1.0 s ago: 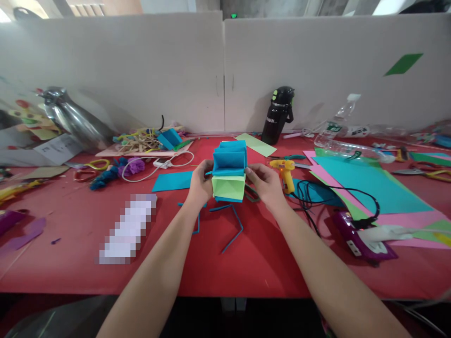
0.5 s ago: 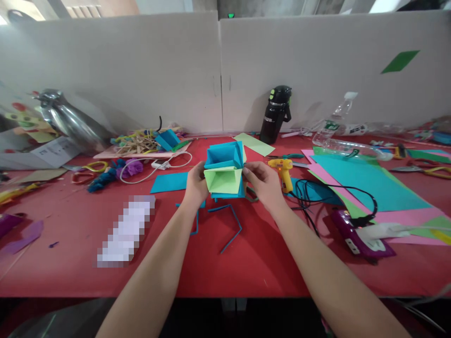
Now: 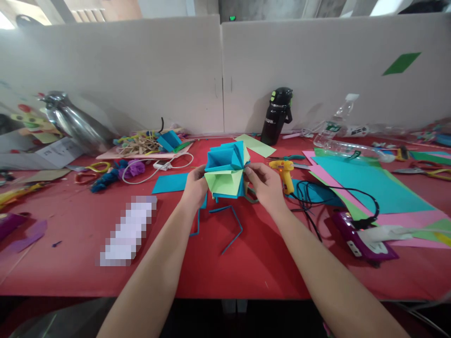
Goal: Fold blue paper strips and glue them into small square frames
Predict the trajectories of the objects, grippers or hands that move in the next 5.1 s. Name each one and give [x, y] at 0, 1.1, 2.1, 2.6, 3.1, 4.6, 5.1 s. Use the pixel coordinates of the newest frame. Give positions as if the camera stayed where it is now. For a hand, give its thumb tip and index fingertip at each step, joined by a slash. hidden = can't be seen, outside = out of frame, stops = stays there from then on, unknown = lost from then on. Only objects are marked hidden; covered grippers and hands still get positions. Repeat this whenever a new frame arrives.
left hand: [223, 175]/[219, 168] [203, 169]/[208, 173] [196, 156]/[219, 161] [204, 157]/[218, 153] unknown
right hand: [246, 170]/[244, 171] [245, 176]/[238, 173] [249, 169]/[245, 171] [245, 171]/[244, 174] [245, 172]/[241, 166] [247, 167]/[254, 152] [251, 166]/[264, 151]

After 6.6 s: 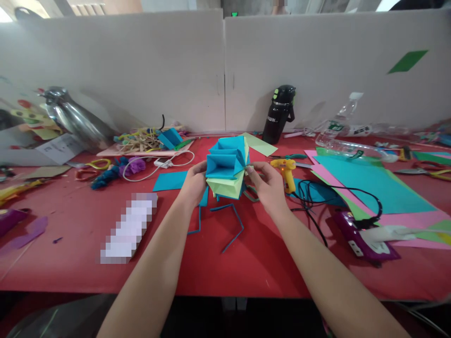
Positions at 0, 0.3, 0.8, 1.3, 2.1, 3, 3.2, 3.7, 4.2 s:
blue and green origami wheel: [228, 167] [228, 169] [231, 171] [229, 170] [229, 169] [238, 165] [236, 166] [239, 167] [243, 167]
left hand: [218, 168]/[219, 160] [225, 176]/[224, 165] [223, 173]/[221, 165] [221, 171]/[217, 162] [223, 175]/[223, 166] [222, 166]/[223, 166] [221, 167]/[222, 166] [219, 165]/[220, 171] [221, 166]/[224, 166]

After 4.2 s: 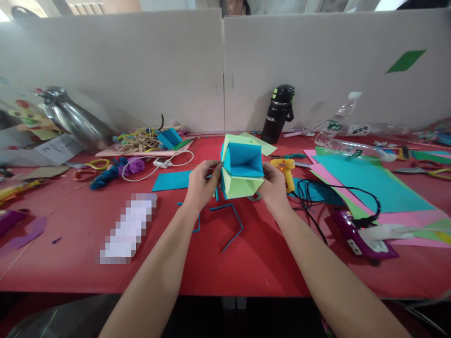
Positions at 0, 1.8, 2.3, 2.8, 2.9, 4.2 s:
blue and green origami wheel: [242, 166] [228, 167] [229, 168] [235, 167] stops
left hand: [220, 166]/[223, 165] [223, 165]/[225, 166] [225, 166]/[229, 164] [215, 159]/[225, 162] [205, 154]/[225, 164] [206, 155]/[217, 159]
right hand: [250, 168]/[250, 170] [244, 173]/[243, 157] [246, 171]/[247, 154] [246, 170]/[246, 157] [246, 170]/[246, 157] [252, 163]/[254, 157]

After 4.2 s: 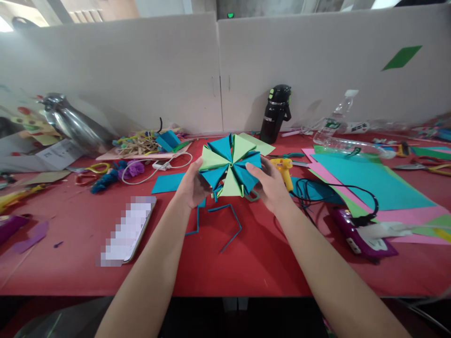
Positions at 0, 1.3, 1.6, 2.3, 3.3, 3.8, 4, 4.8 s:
blue and green origami wheel: [230, 166] [231, 169] [229, 164] [229, 163] [204, 145] [206, 142] stops
left hand: [203, 157]/[214, 161] [218, 168]/[212, 158] [211, 165]/[210, 157] [210, 164]/[213, 160] [206, 161]/[180, 145] [209, 173]/[208, 173] [213, 180]/[214, 180] [189, 209]/[194, 201]
right hand: [248, 164]/[251, 158] [247, 165]/[252, 158] [274, 151]/[247, 162] [276, 149]/[242, 158] [270, 151]/[253, 155] [234, 182]/[236, 188] [226, 208]/[233, 204] [240, 205]/[239, 204]

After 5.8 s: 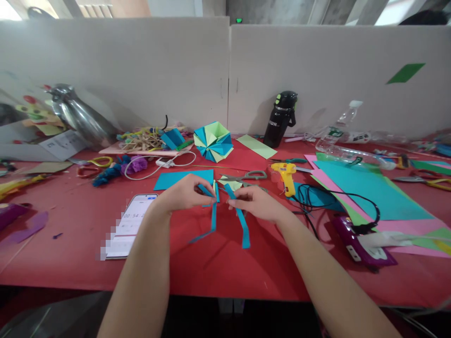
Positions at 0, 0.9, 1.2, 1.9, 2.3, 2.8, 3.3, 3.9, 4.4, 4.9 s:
folded blue paper strip: [214, 217] [214, 215] [208, 218] [205, 221] [205, 221] [205, 221] [204, 219] [223, 213] [220, 206] [227, 194]
folded blue paper strip: [242, 219] [236, 215] [236, 216] [233, 223] stops
light green rolled paper stick: [214, 188] [214, 188] [214, 188] [220, 189] [220, 188] [228, 192] [227, 200] [224, 205] [229, 200] [236, 189]
left hand: [215, 201]/[216, 202] [217, 207]/[216, 210] [220, 197]/[211, 196] [222, 196]/[214, 195] [216, 190]/[212, 193] [214, 198]/[211, 193] [201, 205]/[203, 197] [209, 197]/[211, 199] [232, 184]/[225, 187] [232, 193]/[232, 186]
right hand: [229, 203]/[230, 208] [235, 202]/[231, 202] [233, 203]/[230, 188] [236, 196]/[234, 192] [241, 194]/[241, 195] [234, 194]/[231, 197] [229, 202]/[226, 205] [227, 208]/[225, 210] [227, 205]/[232, 202] [234, 191]/[236, 189]

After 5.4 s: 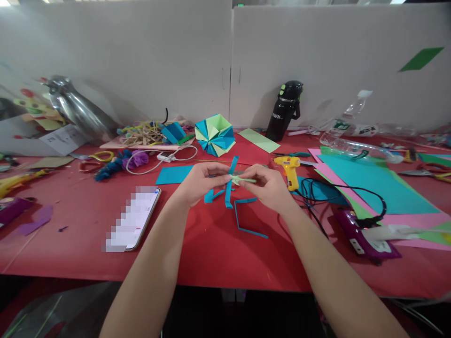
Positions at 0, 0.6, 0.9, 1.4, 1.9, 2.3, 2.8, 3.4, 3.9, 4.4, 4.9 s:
folded blue paper strip: [229, 186] [226, 185] [227, 183] [227, 184] [232, 188] [232, 191] [232, 192] [231, 190] [231, 190] [232, 191] [235, 194]
yellow hot glue gun: [290, 168] [290, 168] [290, 168] [293, 164] [272, 177] [271, 177] [271, 177] [271, 178] [289, 168] stops
left hand: [234, 178]/[234, 172] [233, 175]/[229, 166] [232, 175]/[228, 168] [231, 176]/[228, 168] [237, 181]/[237, 173] [239, 183]/[239, 176] [239, 185]/[239, 177] [237, 184]/[237, 176] [237, 180]/[234, 172] [238, 180]/[236, 171] [241, 183]/[238, 173]
right hand: [239, 182]/[241, 181] [275, 182]/[285, 193] [285, 179]/[298, 184] [278, 170]/[276, 173] [262, 187]/[257, 181] [263, 187]/[256, 181] [263, 187]/[256, 183] [265, 189]/[257, 182] [281, 174]/[290, 171] [286, 174]/[289, 162] [251, 184]/[249, 182]

